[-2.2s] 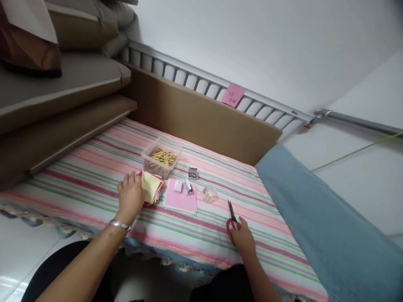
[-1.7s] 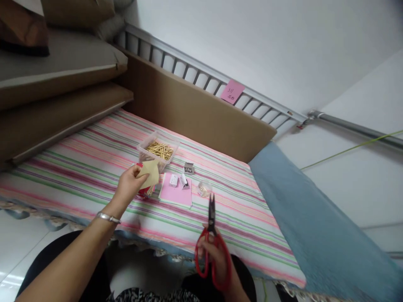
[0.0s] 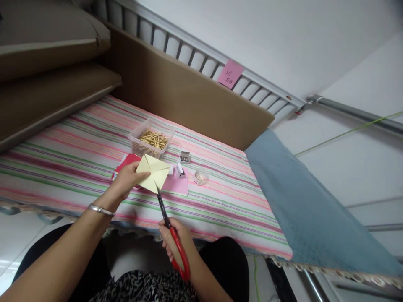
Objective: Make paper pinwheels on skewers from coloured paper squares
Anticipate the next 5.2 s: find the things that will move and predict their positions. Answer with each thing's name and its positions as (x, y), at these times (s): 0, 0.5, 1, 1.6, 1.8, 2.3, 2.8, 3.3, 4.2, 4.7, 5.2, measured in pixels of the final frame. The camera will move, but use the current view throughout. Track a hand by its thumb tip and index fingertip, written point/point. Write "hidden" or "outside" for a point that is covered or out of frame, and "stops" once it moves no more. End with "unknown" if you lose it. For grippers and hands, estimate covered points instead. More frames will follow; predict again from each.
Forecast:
pale yellow paper square: (152, 174) (156, 177) (156, 178) (152, 177) (155, 185) (171, 207) (171, 189) (155, 178) (160, 187) stops
red-handled scissors: (169, 228) (171, 226) (171, 226) (175, 236) (195, 224) (194, 195) (196, 191) (182, 248) (178, 238) stops
left hand: (153, 174)/(152, 166) (156, 177)/(156, 169) (157, 178)/(156, 170) (154, 177)/(153, 170) (156, 184)/(156, 177) (175, 200)/(173, 196) (176, 189)/(175, 182) (160, 180)/(157, 174) (163, 189)/(163, 185) stops
right hand: (157, 224)/(158, 226) (159, 222)/(159, 222) (157, 223)/(158, 223) (166, 241)/(165, 225) (183, 225)/(185, 211) (182, 202)/(185, 189) (184, 194)/(189, 185) (170, 251)/(168, 241) (167, 236)/(166, 234) (165, 237)/(166, 236) (165, 239)/(166, 237)

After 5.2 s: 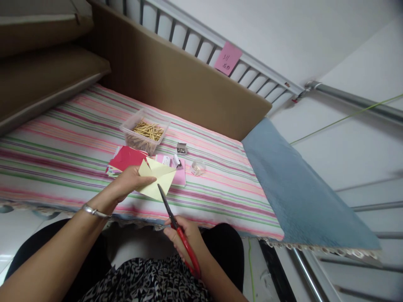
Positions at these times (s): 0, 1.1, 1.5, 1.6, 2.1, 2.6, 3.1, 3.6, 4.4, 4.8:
pale yellow paper square: (156, 179) (171, 184) (159, 174) (155, 171) (154, 174) (158, 177) (158, 177) (158, 177) (158, 177) (154, 176)
red-handled scissors: (176, 226) (197, 181) (190, 195) (186, 210) (181, 228) (180, 224) (179, 223) (179, 224) (179, 224) (182, 231)
left hand: (158, 180)/(158, 177) (172, 183)/(176, 179) (164, 177)/(164, 170) (161, 174)/(161, 169) (159, 176)/(160, 175) (161, 179)/(161, 177) (161, 180)/(162, 177) (162, 180)/(161, 177) (162, 180)/(162, 177) (158, 179)/(158, 177)
right hand: (163, 229)/(164, 227) (184, 186)/(189, 176) (178, 201)/(181, 188) (177, 216)/(177, 201) (171, 229)/(169, 228) (169, 227)/(168, 224) (167, 227)/(168, 224) (167, 229)/(168, 224) (166, 229)/(168, 224) (181, 242)/(174, 232)

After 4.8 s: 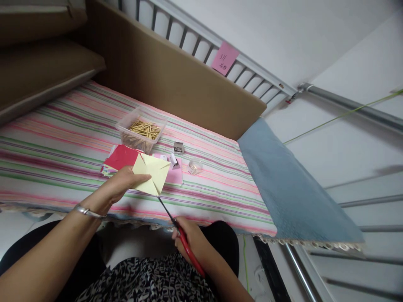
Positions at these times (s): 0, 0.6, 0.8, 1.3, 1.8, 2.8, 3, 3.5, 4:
pale yellow paper square: (150, 174) (161, 204) (167, 187) (155, 175) (148, 173) (152, 178) (152, 177) (152, 177) (147, 172)
red-handled scissors: (178, 229) (183, 187) (194, 179) (188, 188) (182, 233) (177, 224) (176, 224) (176, 225) (209, 220)
left hand: (155, 178)/(155, 176) (163, 205)/(165, 203) (162, 182)/(164, 184) (160, 175)/(161, 170) (153, 175)/(153, 171) (154, 179)/(156, 176) (154, 179)/(156, 176) (154, 179)/(156, 176) (152, 175)/(152, 170)
right hand: (177, 240)/(171, 230) (176, 197)/(175, 180) (182, 187)/(185, 174) (174, 195)/(178, 182) (171, 238)/(168, 233) (164, 229)/(163, 225) (163, 229)/(163, 225) (163, 231)/(163, 226) (205, 224)/(201, 213)

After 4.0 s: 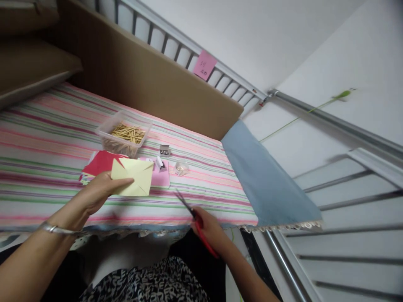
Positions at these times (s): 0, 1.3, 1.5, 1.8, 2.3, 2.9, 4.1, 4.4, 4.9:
pale yellow paper square: (132, 177) (150, 177) (154, 176) (154, 180) (148, 175) (159, 173) (150, 184) (147, 184) (146, 188)
red-handled scissors: (196, 218) (207, 188) stops
left hand: (137, 180)/(137, 174) (139, 175)/(137, 161) (132, 165)/(146, 166) (142, 176)/(148, 173) (143, 177)/(148, 173) (140, 172)/(145, 174) (148, 183)/(148, 186) (149, 184)/(148, 186) (151, 190)/(150, 184)
right hand: (193, 222)/(189, 212) (163, 187)/(156, 185) (167, 188)/(160, 187) (168, 192)/(160, 193) (168, 188)/(171, 176) (171, 177)/(169, 178) (153, 194)/(153, 197) (152, 191)/(152, 193) (151, 190)/(152, 193)

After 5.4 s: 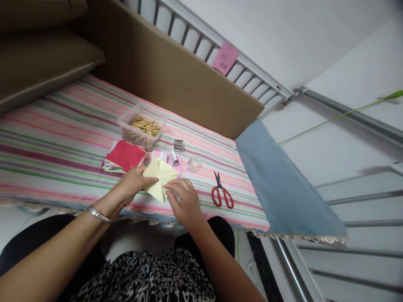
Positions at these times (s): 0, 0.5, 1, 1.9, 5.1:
pale yellow paper square: (159, 179) (161, 176) (162, 178) (165, 190) (193, 190)
left hand: (163, 179)/(160, 175) (164, 181)/(161, 176) (165, 183)/(163, 179) (163, 192)/(169, 182) (195, 191)/(189, 190)
right hand: (169, 191)/(163, 187) (164, 191)/(162, 194) (165, 184)/(166, 186) (165, 191)/(164, 167) unknown

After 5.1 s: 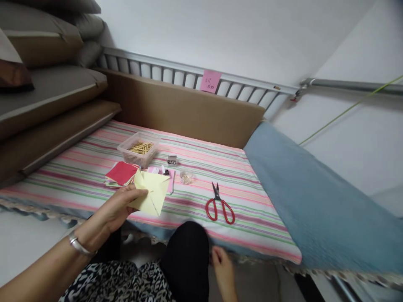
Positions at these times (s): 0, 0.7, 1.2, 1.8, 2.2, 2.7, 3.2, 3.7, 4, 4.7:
pale yellow paper square: (150, 192) (121, 214) (125, 217) (127, 220) (129, 222) (134, 228) (140, 229) (133, 217) stops
left hand: (150, 192)/(148, 192) (120, 215)/(125, 209) (127, 227)/(133, 219) (129, 231)/(136, 223) (128, 231)/(136, 227) (133, 236)/(135, 233) (139, 236)/(144, 230) (134, 222)/(138, 217) (134, 224)/(137, 219) (131, 225)/(136, 220)

